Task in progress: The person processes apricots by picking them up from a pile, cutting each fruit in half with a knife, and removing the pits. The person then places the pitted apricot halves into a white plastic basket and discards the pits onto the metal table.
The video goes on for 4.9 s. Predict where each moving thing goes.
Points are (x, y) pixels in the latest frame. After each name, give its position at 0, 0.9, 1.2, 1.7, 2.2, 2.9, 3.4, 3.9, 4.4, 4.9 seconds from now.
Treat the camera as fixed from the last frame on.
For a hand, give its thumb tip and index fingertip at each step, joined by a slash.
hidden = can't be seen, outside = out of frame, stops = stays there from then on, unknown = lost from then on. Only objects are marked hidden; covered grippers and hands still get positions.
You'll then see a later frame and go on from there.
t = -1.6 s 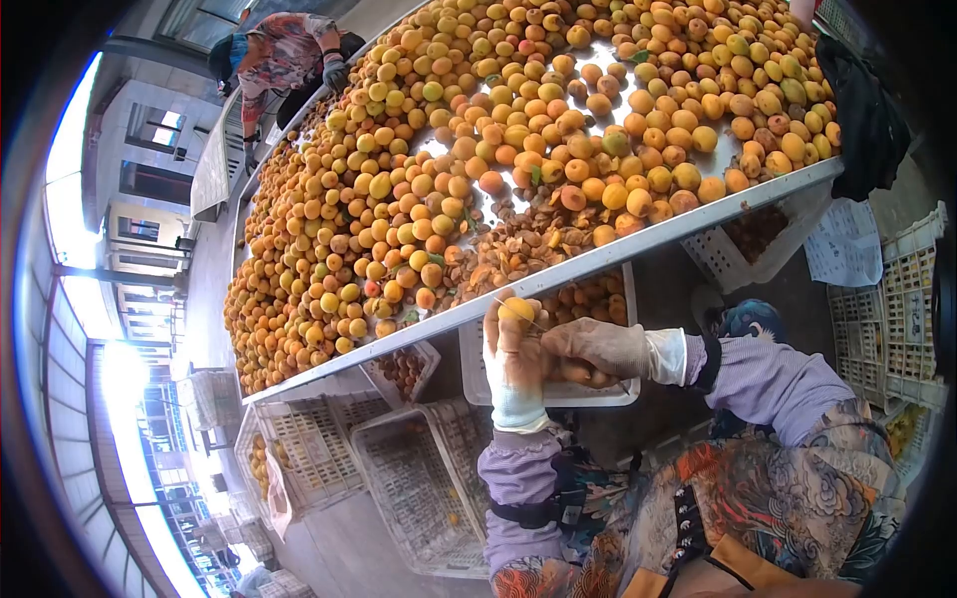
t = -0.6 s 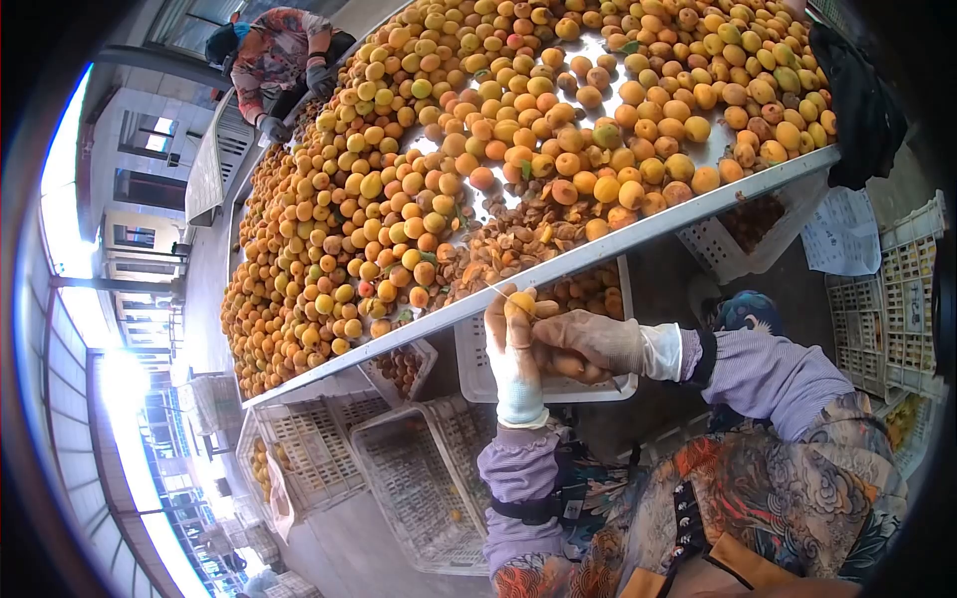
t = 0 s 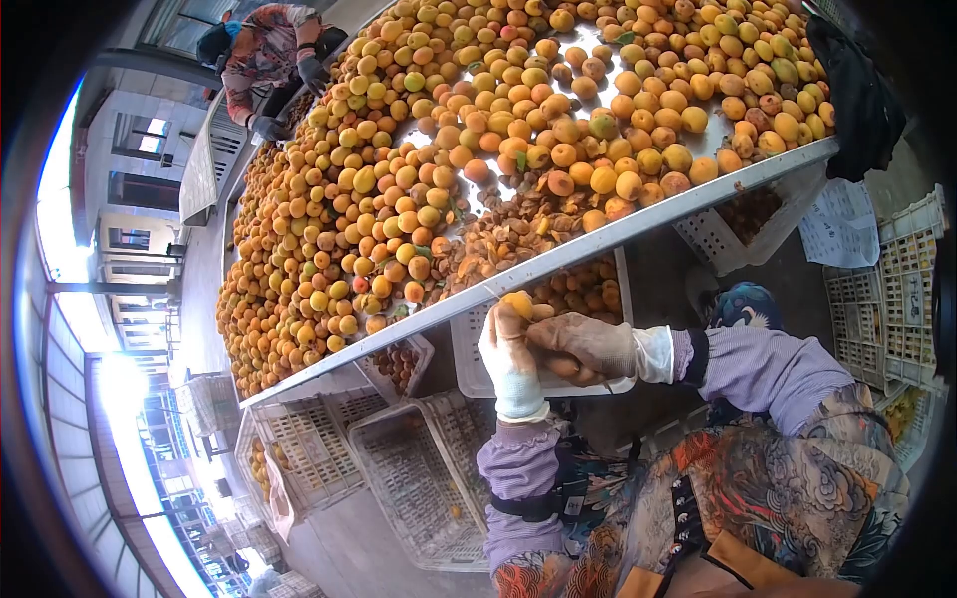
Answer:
red-handled knife: (532, 324) (535, 336) (527, 339) (535, 294) (540, 302) (594, 212) (598, 223) (579, 240) (585, 218) (590, 212)
yellow-orange apricot: (517, 305) (511, 318) (508, 325) (516, 324) (512, 329) (553, 328) (567, 321) (562, 316) (555, 315) (564, 320)
left hand: (497, 308)/(527, 299) (478, 317)/(517, 299) (471, 321)/(517, 306) (517, 325)/(512, 311) (471, 325)/(509, 312) (520, 323)/(556, 314) (538, 311)/(575, 309) (554, 308)/(570, 304) (535, 318)/(559, 302) (537, 317)/(559, 301)
right hand: (532, 331)/(555, 362) (525, 337)/(531, 358) (521, 359)/(535, 370) (519, 314)/(525, 317) (520, 323)/(518, 311) (569, 224)/(569, 252) (569, 225)/(572, 260) (542, 251)/(538, 268) (552, 225)/(561, 255) (563, 209)/(568, 237)

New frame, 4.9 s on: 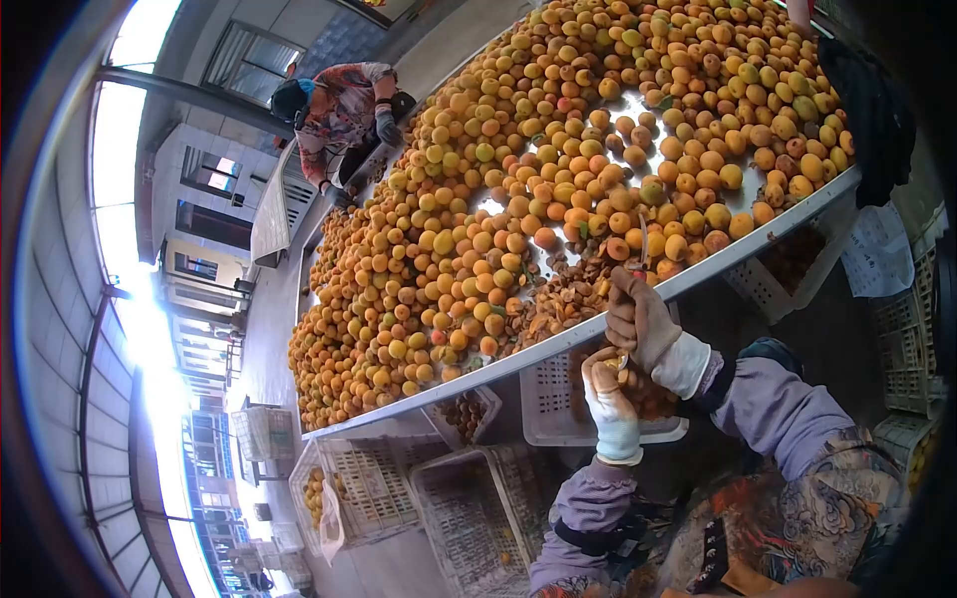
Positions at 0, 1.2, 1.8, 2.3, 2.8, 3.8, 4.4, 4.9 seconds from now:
red-handled knife: (640, 274) (640, 270) (632, 275) (603, 328) (629, 287) (685, 225) (703, 223) (724, 205)
yellow-orange apricot: (619, 368) (618, 367) (622, 371) (617, 389) (628, 380) (570, 321) hidden hidden
left hand: (596, 365)/(615, 352) (594, 364)/(611, 347) (594, 354)/(616, 352) (600, 360)/(612, 386) (601, 360)/(625, 375) (567, 305)/(576, 314) (566, 332)/(561, 330) (570, 299)/(533, 279)
right hand: (618, 272)/(622, 296) (616, 270)/(623, 296) (612, 272)/(620, 303) (574, 349)/(588, 361) (604, 292)/(610, 317) (662, 216)/(660, 245) (678, 220)/(680, 244) (700, 205)/(701, 228)

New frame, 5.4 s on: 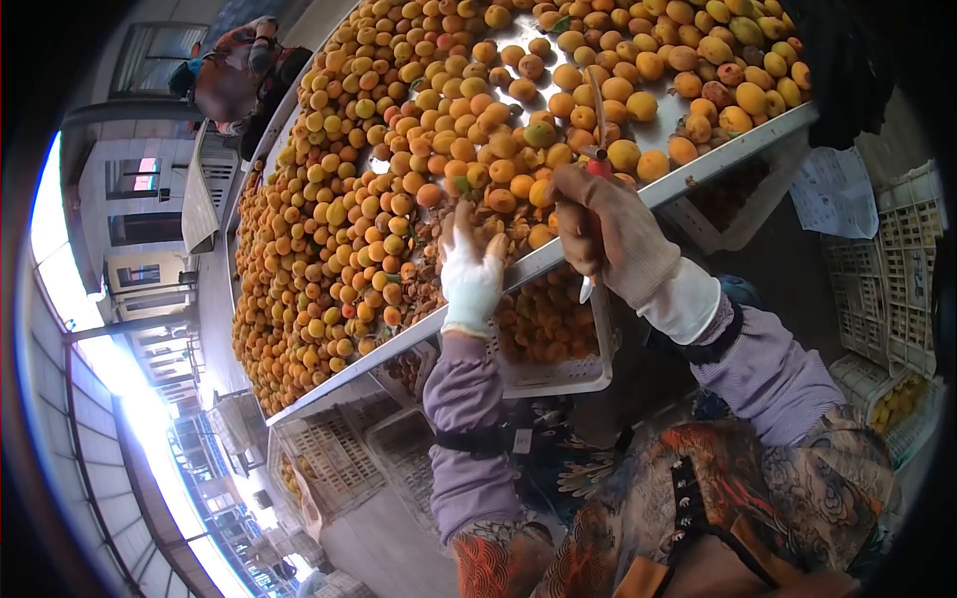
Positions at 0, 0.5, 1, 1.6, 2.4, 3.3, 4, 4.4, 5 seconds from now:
red-handled knife: (598, 167) (560, 192) (542, 218) (498, 301) (483, 318) (480, 303) (478, 293) (493, 300) (485, 306)
yellow-green apricot: hidden hidden hidden (411, 287) (405, 415) hidden hidden hidden hidden
left hand: (498, 238)/(460, 205) (387, 271)/(379, 268) (402, 252)/(381, 244) (404, 303)/(402, 275) (400, 418)/(396, 408) (372, 261)/(351, 249) (335, 237)/(343, 235) (385, 228)/(373, 215) (349, 244)/(346, 229)
right hand: (569, 178)/(564, 202) (542, 193)/(548, 227) (517, 226)/(525, 240) (491, 308)/(496, 329) (478, 332)/(492, 351) (457, 322)/(478, 322) (462, 314)/(479, 321) (483, 326)/(482, 324) (471, 327)/(483, 333)

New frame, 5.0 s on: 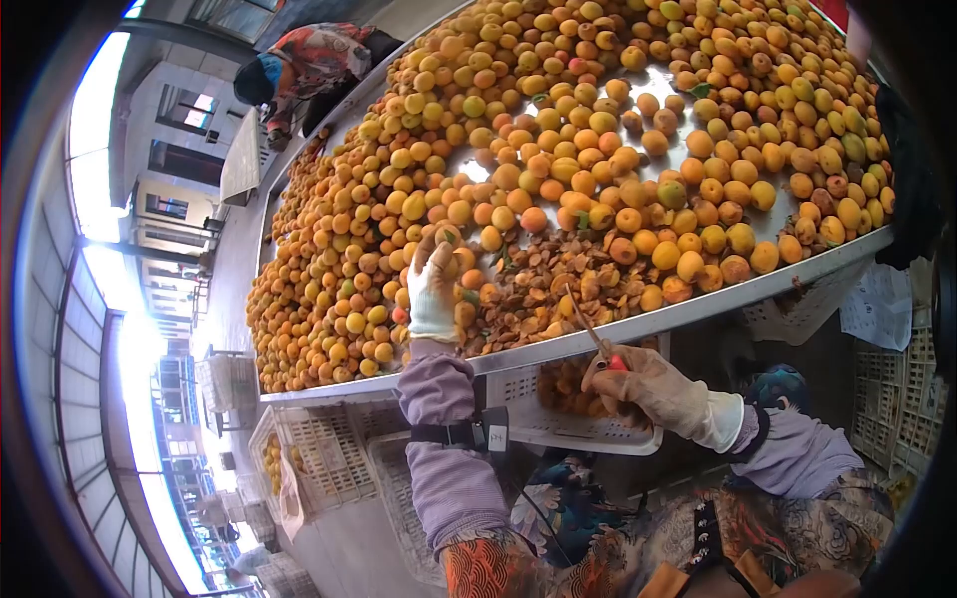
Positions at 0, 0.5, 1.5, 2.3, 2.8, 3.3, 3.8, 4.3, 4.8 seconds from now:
red-handled knife: (613, 362) (595, 383) (585, 391) (589, 383) (608, 365) (590, 397) (584, 407) (583, 404) (594, 390)
handful of apricots: (446, 239) (422, 351) (408, 512) hidden hidden hidden hidden hidden hidden
orange apricot: hidden hidden hidden (419, 290) (451, 254) (521, 377) (545, 381) (553, 379) (558, 369)
left hand: (443, 247)/(440, 229) (389, 350)/(412, 326) (385, 512)/(399, 504) (415, 301)/(402, 288) (460, 257)/(442, 243) (493, 396)/(506, 346) (510, 395)/(541, 347) (522, 392)/(545, 345) (555, 387)/(546, 344)
right hand: (598, 382)/(599, 388) (581, 402)/(587, 405) (569, 410)/(578, 407) (574, 402)/(573, 391) (599, 388)/(586, 375) (604, 403)/(592, 438) (593, 409)/(592, 449) (597, 400)/(586, 446) (588, 400)/(592, 416)

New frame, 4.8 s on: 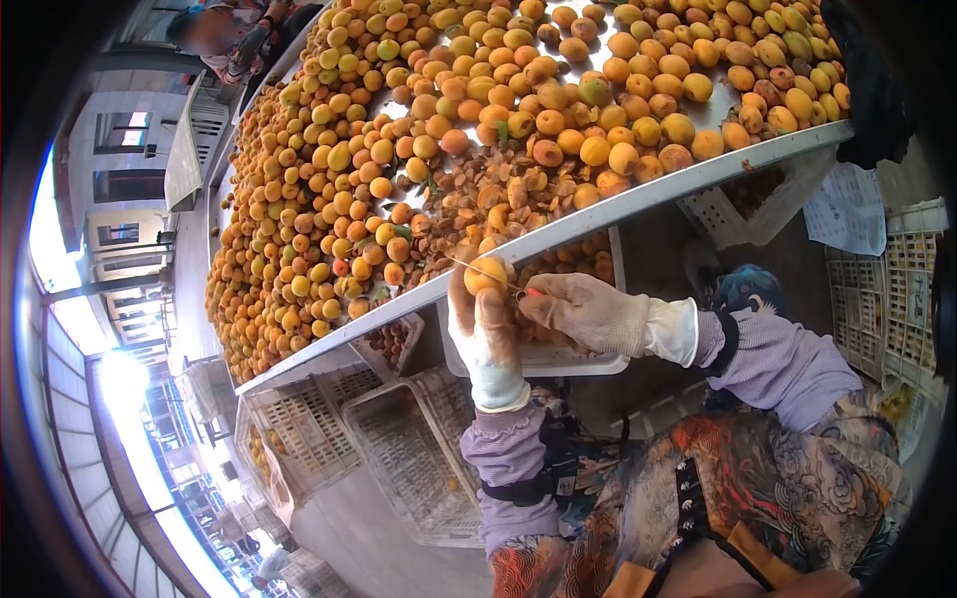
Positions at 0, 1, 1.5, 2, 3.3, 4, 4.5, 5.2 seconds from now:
red-handled knife: (528, 293) (521, 299) (519, 312) (510, 312) (530, 253) (510, 264) (501, 312) (521, 268)
orange apricot: (486, 277) (485, 282) (483, 291) (477, 293) (525, 308) hidden hidden (491, 324)
left hand: (480, 293)/(471, 255) (482, 298)/(485, 266) (470, 297)/(494, 273) (463, 297)/(488, 274) (567, 317)/(510, 282) (489, 288)/(511, 262) (490, 306)/(504, 286) (438, 313)/(476, 289)
right hand: (521, 304)/(532, 324) (512, 312)/(525, 335) (515, 318)/(508, 333) (507, 324)/(504, 338) (512, 277)/(510, 282) (505, 278)/(513, 273) (498, 325)/(505, 305) (507, 288)/(506, 292)

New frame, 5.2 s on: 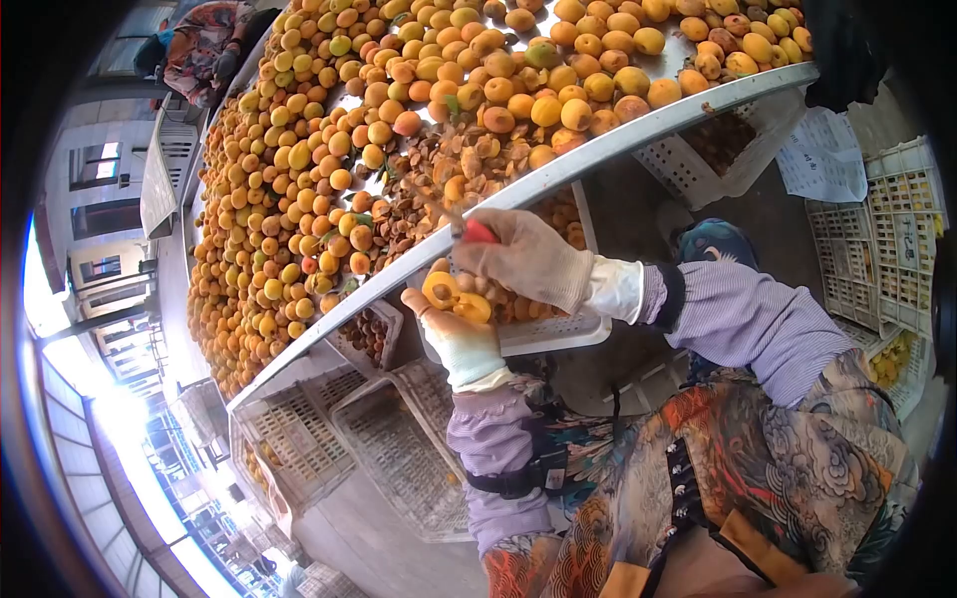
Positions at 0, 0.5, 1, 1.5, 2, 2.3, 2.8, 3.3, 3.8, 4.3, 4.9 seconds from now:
red-handled knife: (474, 232) (513, 175) (500, 215) (513, 165) (570, 96) (554, 90) (513, 162) (487, 209) (475, 222) (486, 195) (485, 136)
orange apricot: (456, 299) (535, 298) (539, 308) (530, 298) (389, 230) (373, 254) hidden hidden hidden hidden hidden
blushed orange apricot: hidden hidden hidden hidden hidden hidden (356, 234) (358, 234) (331, 245) (441, 229) (412, 246)
small green leaf: hidden hidden hidden hidden hidden hidden hidden hidden (340, 239) (455, 223) hidden
left hand: (400, 293)/(437, 265) (479, 262)/(539, 252) (486, 266)/(537, 261) (484, 268)/(527, 272) (380, 206)/(382, 202) (363, 229)/(364, 228) (413, 280)/(396, 269) (364, 238)/(343, 232) (324, 264)/(320, 235) (435, 252)/(426, 213) (401, 272)/(392, 227)
right hand: (461, 254)/(462, 259) (473, 196)/(498, 225) (452, 236)/(474, 242) (481, 175)/(489, 210) (532, 93)/(543, 141) (527, 86)/(535, 132) (491, 179)/(494, 190) (469, 233)/(476, 232) (466, 237)/(469, 244) (462, 226)/(466, 207) (458, 161)/(464, 157)

